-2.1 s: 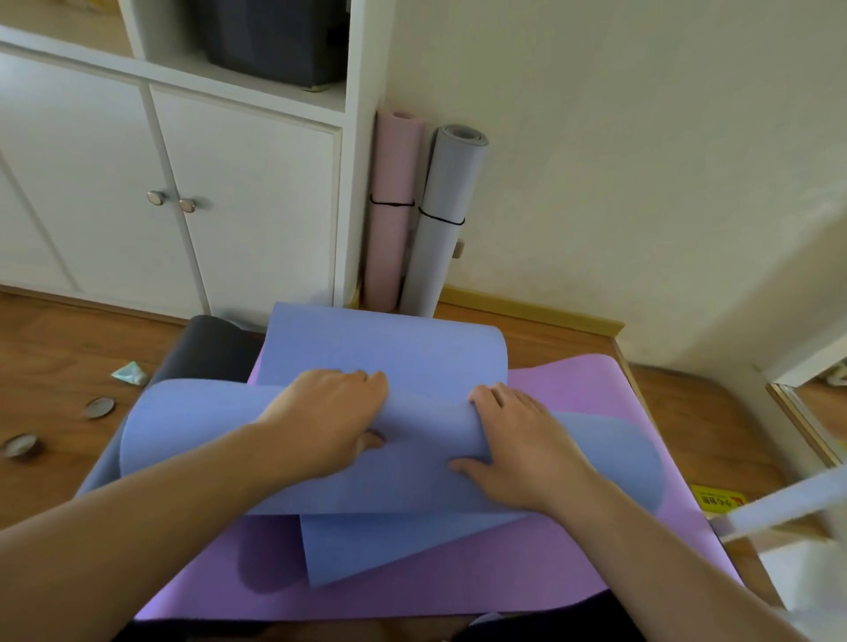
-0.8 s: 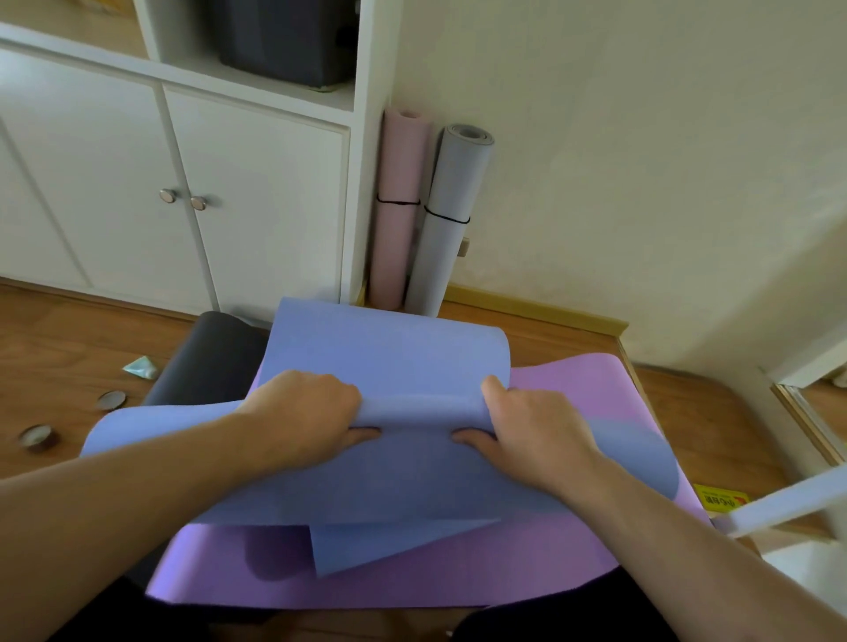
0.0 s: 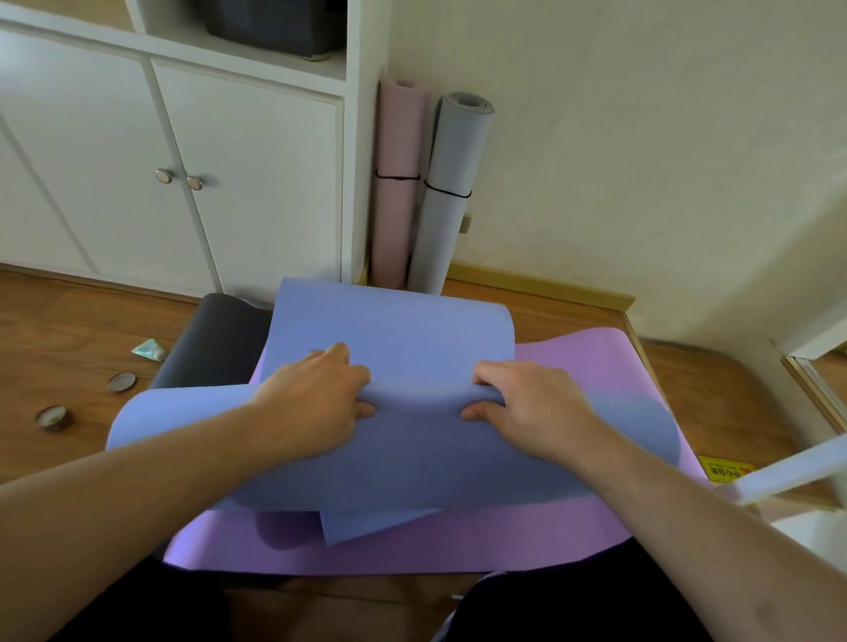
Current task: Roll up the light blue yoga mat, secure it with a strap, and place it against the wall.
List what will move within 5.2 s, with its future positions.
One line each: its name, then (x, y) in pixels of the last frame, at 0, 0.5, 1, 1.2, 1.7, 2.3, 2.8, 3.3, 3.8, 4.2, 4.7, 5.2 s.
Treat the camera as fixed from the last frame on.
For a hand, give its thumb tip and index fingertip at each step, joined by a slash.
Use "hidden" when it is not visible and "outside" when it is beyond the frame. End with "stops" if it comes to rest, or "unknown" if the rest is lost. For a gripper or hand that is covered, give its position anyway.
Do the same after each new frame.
left hand: (369, 399)/(353, 394) (378, 419)/(357, 400) (385, 423)/(368, 410) (382, 402)/(364, 399) (388, 445)/(367, 404) (377, 407)/(366, 393) (379, 437)/(373, 401) (382, 417)/(377, 396) (387, 440)/(379, 401) (395, 425)/(376, 398) (393, 452)/(382, 416) (393, 443)/(381, 413)
right hand: (463, 405)/(493, 397) (453, 426)/(487, 396) (461, 422)/(488, 413) (466, 406)/(471, 386) (458, 438)/(480, 395) (453, 414)/(459, 388) (444, 439)/(461, 399) (450, 422)/(452, 392) (441, 444)/(458, 402) (449, 419)/(460, 402) (451, 434)/(461, 415) (464, 431)/(461, 413)

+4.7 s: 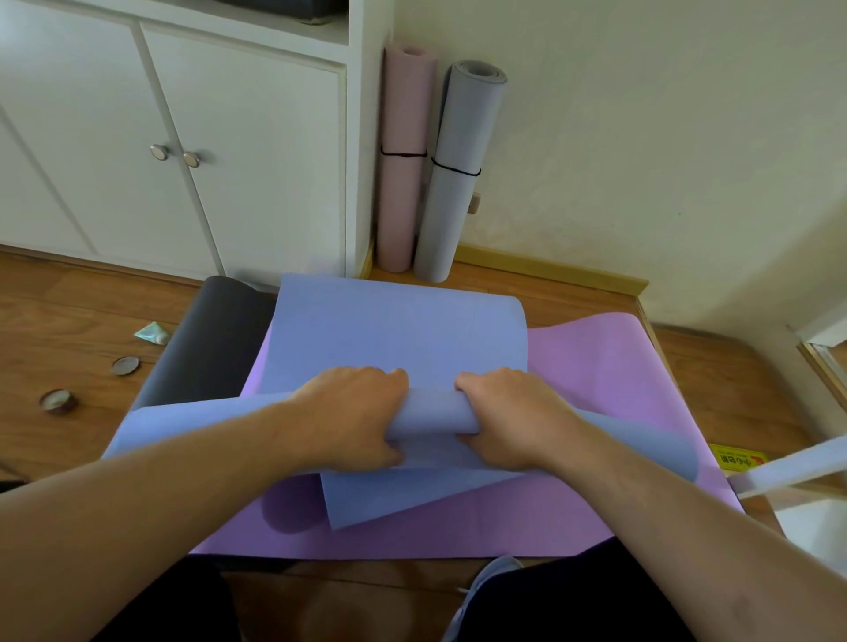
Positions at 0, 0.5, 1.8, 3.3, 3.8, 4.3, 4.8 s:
left hand: (399, 443)/(388, 406) (398, 434)/(387, 403) (387, 427)/(390, 400) (383, 425)/(388, 384) (378, 437)/(382, 396) (377, 442)/(380, 402) (374, 444)/(377, 404)
right hand: (460, 425)/(471, 405) (473, 421)/(470, 403) (453, 426)/(454, 398) (462, 424)/(461, 391) (454, 429)/(457, 396) (447, 426)/(450, 387) (439, 430)/(439, 384)

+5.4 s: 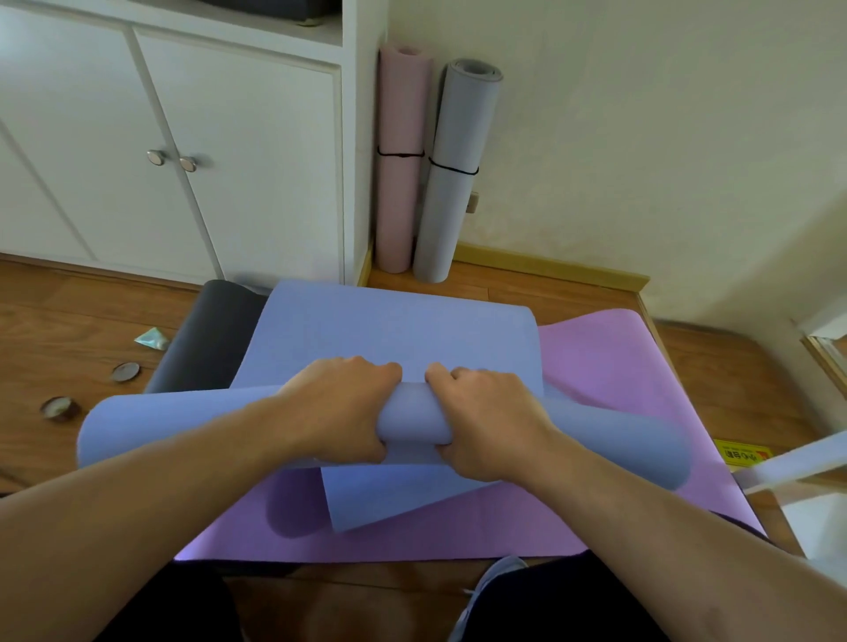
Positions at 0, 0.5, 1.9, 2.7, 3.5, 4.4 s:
left hand: (384, 439)/(389, 395) (388, 435)/(391, 391) (395, 417)/(400, 375) (385, 433)/(384, 385) (396, 436)/(403, 375) (390, 422)/(393, 370)
right hand: (437, 428)/(436, 384) (433, 434)/(430, 382) (442, 431)/(446, 392) (438, 440)/(426, 366) (448, 420)/(447, 375) (443, 436)/(440, 367)

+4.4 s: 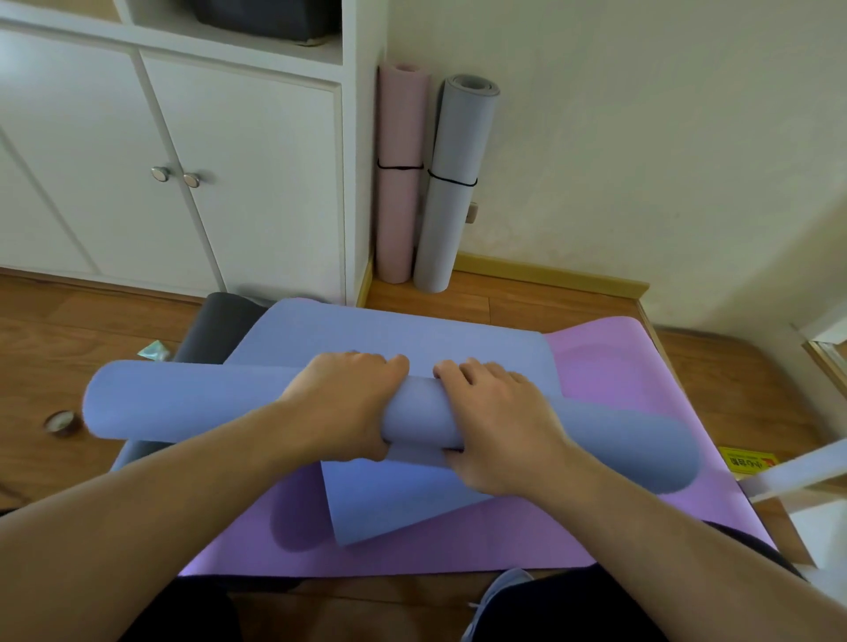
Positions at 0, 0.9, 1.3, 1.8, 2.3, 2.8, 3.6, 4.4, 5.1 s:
left hand: (392, 435)/(395, 382) (396, 451)/(409, 380) (388, 456)/(390, 399) (393, 448)/(392, 392) (398, 448)/(392, 390) (400, 444)/(401, 381) (392, 457)/(387, 393) (397, 458)/(405, 388) (402, 455)/(402, 393)
right hand: (446, 448)/(442, 379) (442, 442)/(450, 389) (435, 458)/(438, 389) (441, 454)/(441, 377) (447, 459)/(446, 380) (448, 442)/(453, 380) (450, 458)/(445, 363) (441, 452)/(451, 396) (442, 454)/(445, 386)

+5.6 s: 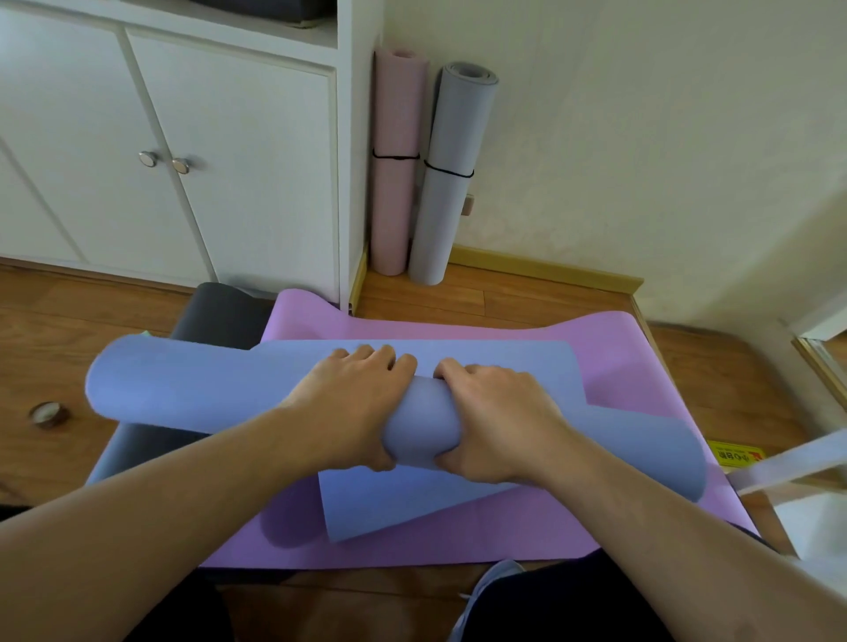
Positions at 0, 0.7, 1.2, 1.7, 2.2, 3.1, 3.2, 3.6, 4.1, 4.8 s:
right hand: (437, 450)/(445, 387) (442, 452)/(444, 380) (444, 453)/(449, 390) (437, 449)/(447, 384) (440, 453)/(452, 391) (438, 462)/(431, 379) (437, 457)/(435, 385) (448, 466)/(434, 367) (447, 462)/(431, 357) (442, 448)/(444, 362)

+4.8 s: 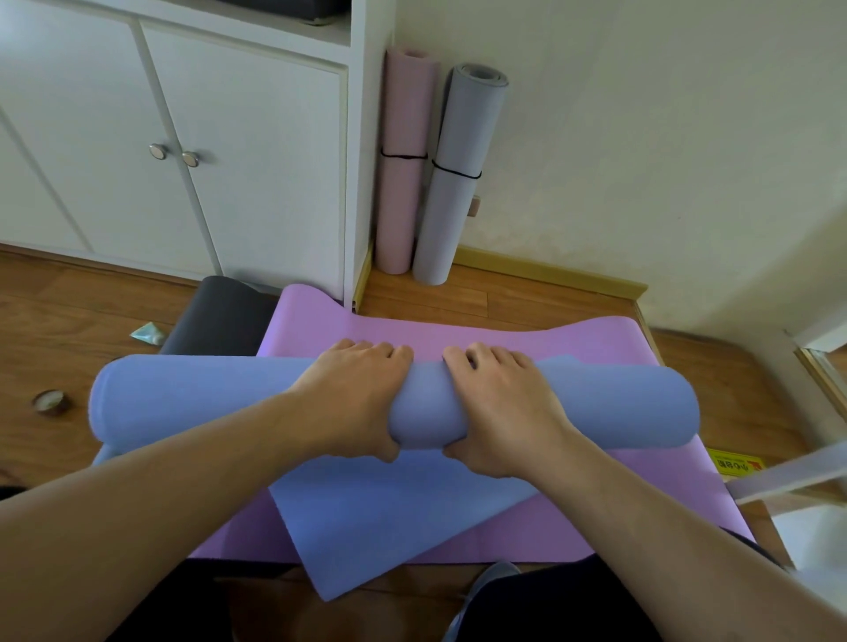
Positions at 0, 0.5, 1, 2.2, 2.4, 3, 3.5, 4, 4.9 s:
light blue yoga mat: (416, 410) (422, 413) (427, 414) (433, 411) (435, 409) (434, 410) (440, 410) (439, 383) (433, 428)
left hand: (400, 442)/(405, 370) (399, 442)/(410, 369) (404, 440)/(409, 364) (400, 432)/(411, 360) (392, 433)/(409, 357) (393, 438)/(405, 359) (391, 443)/(417, 342) (386, 401)/(415, 296) (403, 448)/(406, 372)
right hand: (444, 447)/(449, 361) (437, 454)/(441, 368) (434, 455)/(434, 356) (448, 446)/(453, 359) (449, 436)/(455, 368) (449, 438)/(455, 358) (462, 433)/(462, 357) (459, 407)/(474, 323) (448, 460)/(443, 361)

